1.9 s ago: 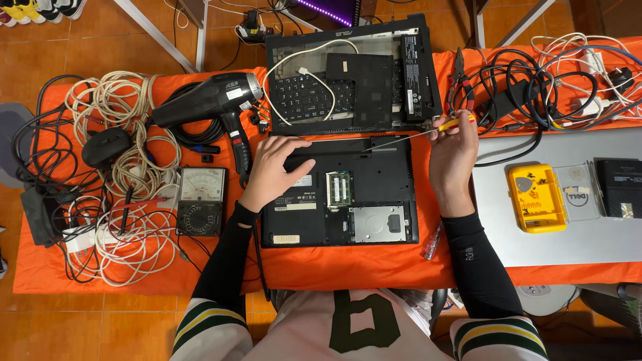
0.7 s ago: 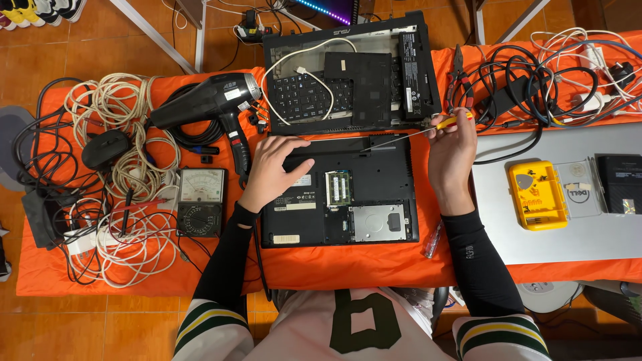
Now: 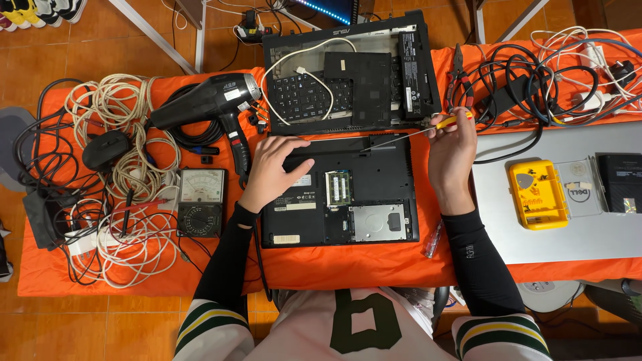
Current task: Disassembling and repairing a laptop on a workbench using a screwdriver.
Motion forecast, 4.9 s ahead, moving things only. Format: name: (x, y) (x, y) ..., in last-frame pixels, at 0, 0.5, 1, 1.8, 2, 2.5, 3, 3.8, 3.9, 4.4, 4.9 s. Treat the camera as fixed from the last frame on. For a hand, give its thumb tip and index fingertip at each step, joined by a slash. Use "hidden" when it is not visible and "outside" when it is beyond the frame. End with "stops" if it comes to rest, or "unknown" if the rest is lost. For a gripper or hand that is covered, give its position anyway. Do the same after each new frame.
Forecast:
left hand: (312, 164)/(306, 145) (311, 164)/(306, 146) (312, 164)/(306, 146) (311, 164)/(306, 145) (311, 164)/(306, 146) (312, 163)/(306, 146) (311, 163)/(306, 145) (311, 162)/(306, 145) (311, 163)/(306, 145) (317, 173)/(305, 154) (318, 173)/(296, 161)

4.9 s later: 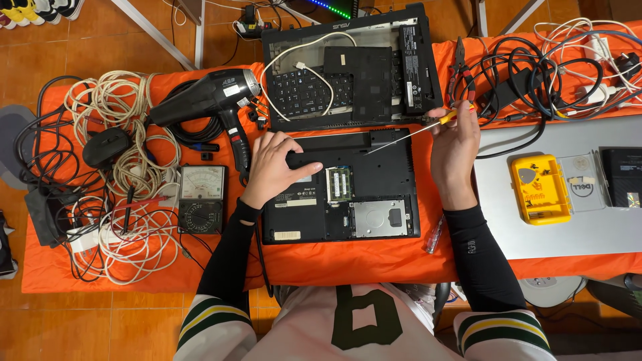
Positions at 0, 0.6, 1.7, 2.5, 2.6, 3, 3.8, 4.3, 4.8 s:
yellow-handled long screwdriver: (442, 120) (443, 121) (452, 119) (446, 119) (450, 118) (448, 117) (466, 113) (541, 157) (550, 207)
left hand: (319, 169)/(297, 158) (318, 167)/(300, 149) (318, 165)/(298, 155) (410, 313)/(422, 305) outside outside (350, 247)/(342, 236) (342, 236)/(317, 201) (344, 249)/(324, 214)
right hand: (470, 103)/(456, 105) (470, 102)/(457, 107) (482, 104)/(469, 109) (474, 105)/(462, 102) (480, 105)/(467, 101) (480, 100)/(466, 97) (502, 99)/(486, 95) (575, 168)/(566, 147) (575, 218)/(581, 202)

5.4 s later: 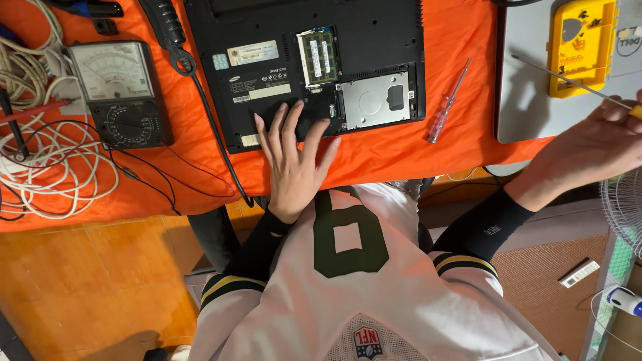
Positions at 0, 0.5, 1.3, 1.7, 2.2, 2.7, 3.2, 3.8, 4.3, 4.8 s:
yellow-handled long screwdriver: (606, 97) outside outside outside outside outside outside outside outside outside

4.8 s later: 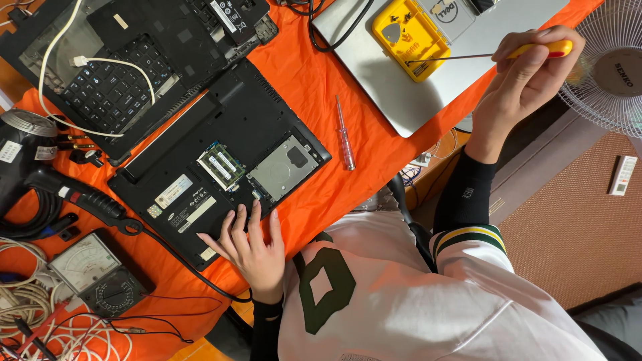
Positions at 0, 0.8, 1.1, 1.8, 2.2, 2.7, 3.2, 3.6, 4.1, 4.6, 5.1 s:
yellow-handled long screwdriver: (511, 54) (516, 50) (510, 53) (402, 87) (350, 114) (316, 156) (314, 163) (305, 174) (253, 224) (256, 223) (261, 211)
tiny black screw: (408, 63) (404, 55) (371, 75) (294, 120) (271, 156) (262, 191) (265, 193) hidden hidden hidden hidden
left hand: (270, 211)/(258, 205) (266, 211)/(253, 204) (269, 213)/(255, 205) (271, 206)/(250, 201) (267, 199)/(244, 201) (266, 199)/(241, 202) (267, 201)/(242, 204) (267, 200)/(242, 201) (270, 203)/(247, 202) (272, 203)/(251, 198) (272, 204)/(251, 198)
right hand: (542, 50)/(534, 42) (547, 48)/(544, 39) (557, 54)/(529, 55) (441, 80)/(425, 70) (380, 103)/(369, 93) (335, 153)/(330, 139) (329, 166)/(327, 145) (318, 178)/(316, 155) (255, 231)/(246, 209) (259, 230)/(252, 218) (264, 222)/(259, 206)

